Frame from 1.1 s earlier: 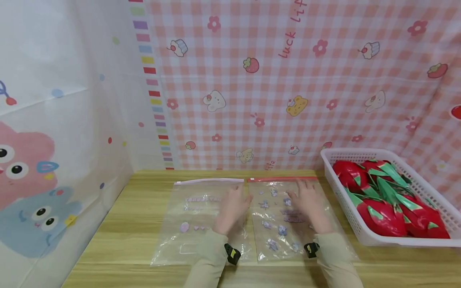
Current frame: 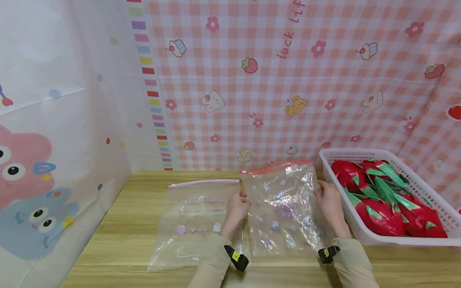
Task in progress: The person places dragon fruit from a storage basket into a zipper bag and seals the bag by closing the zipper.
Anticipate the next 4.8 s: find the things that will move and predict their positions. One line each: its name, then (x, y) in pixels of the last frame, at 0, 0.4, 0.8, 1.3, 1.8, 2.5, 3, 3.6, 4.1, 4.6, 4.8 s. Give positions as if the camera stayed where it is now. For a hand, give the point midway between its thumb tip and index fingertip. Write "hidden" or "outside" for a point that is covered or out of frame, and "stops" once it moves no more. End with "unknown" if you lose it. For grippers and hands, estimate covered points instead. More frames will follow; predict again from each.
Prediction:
clear bag with red zipper: (281, 210) (279, 193) (277, 182) (275, 176) (266, 181) (268, 192) (271, 192) (268, 190) (253, 163) (253, 162) (254, 159)
left hand: (245, 193) (239, 180) (237, 168) (230, 164) (244, 144) (248, 158) (249, 154) (247, 154) (254, 142) (264, 150) (271, 145)
right hand: (313, 183) (312, 172) (315, 166) (311, 170) (303, 177) (301, 155) (272, 152) (269, 155) (274, 147) (275, 154) (276, 153)

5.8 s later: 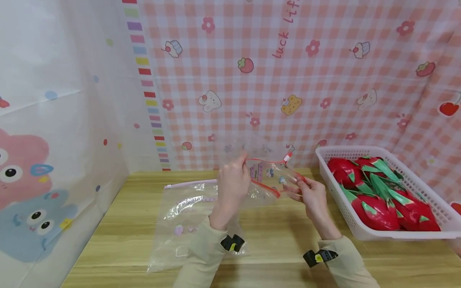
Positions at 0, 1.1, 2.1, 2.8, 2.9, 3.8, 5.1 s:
clear bag with red zipper: (254, 170) (252, 190) (255, 187) (254, 188) (253, 188) (252, 187) (249, 187)
red dragon fruit with green leaves: (375, 212) (375, 212) (375, 212) (375, 212) (375, 211) (374, 204) (356, 185)
left hand: (245, 158) (265, 171) (261, 165) (259, 165) (258, 165) (256, 164) (251, 162)
right hand: (292, 176) (293, 177) (338, 175) (352, 203) (352, 203) (354, 195) (336, 176)

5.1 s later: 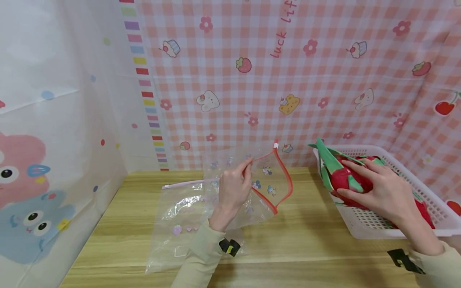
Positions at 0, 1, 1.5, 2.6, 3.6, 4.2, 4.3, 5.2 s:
clear bag with red zipper: (247, 186) (245, 186) (242, 186) (234, 185) (234, 183) (231, 180) (230, 180) (235, 189)
red dragon fruit with green leaves: (353, 184) (312, 191) (300, 192) (285, 183) (273, 180) (269, 183) (269, 185) (273, 180)
right hand: (333, 175) (296, 181) (285, 179) (280, 164) (272, 163) (263, 169) (262, 169) (274, 162)

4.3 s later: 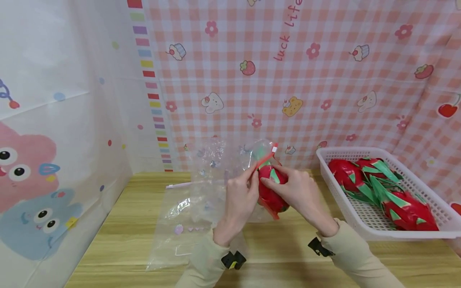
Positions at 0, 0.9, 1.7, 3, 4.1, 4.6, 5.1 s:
clear bag with red zipper: (234, 180) (239, 189) (234, 190) (238, 190) (246, 192) (255, 196) (262, 190)
red dragon fruit with green leaves: (272, 185) (277, 180) (279, 178) (268, 188) (259, 201) (246, 211) (257, 213)
left hand: (255, 167) (252, 170) (248, 170) (252, 169) (248, 167) (239, 165) (236, 157)
right hand: (265, 170) (277, 163) (282, 161) (262, 174) (256, 179) (283, 174) (281, 158)

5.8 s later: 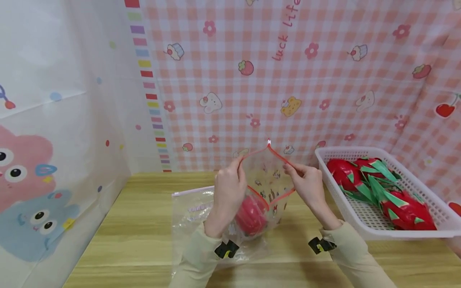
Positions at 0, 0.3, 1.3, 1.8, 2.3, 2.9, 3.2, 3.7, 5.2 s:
red dragon fruit with green leaves: (408, 212) (408, 212) (408, 212) (408, 212) (406, 211) (406, 209) (407, 205) (400, 189) (339, 173)
left hand: (242, 159) (249, 160) (252, 163) (253, 163) (252, 164) (252, 163) (251, 163) stops
right hand: (281, 163) (281, 163) (330, 156) unknown

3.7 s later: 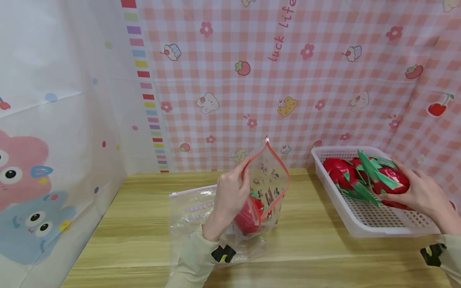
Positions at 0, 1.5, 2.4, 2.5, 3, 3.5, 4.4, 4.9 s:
clear bag with red zipper: (259, 192) (259, 193) (256, 197) (257, 197) (256, 198) (255, 200) (255, 201) (252, 204)
red dragon fruit with green leaves: (393, 186) (332, 168) (297, 173) (294, 172) (281, 163) (270, 165) (264, 161) (259, 177)
left hand: (248, 162) (244, 162) (244, 162) (244, 162) (243, 161) (243, 162) (239, 160) (234, 160)
right hand: (379, 174) (324, 157) (293, 155) (290, 155) (283, 148) (270, 150) (261, 151) (259, 167)

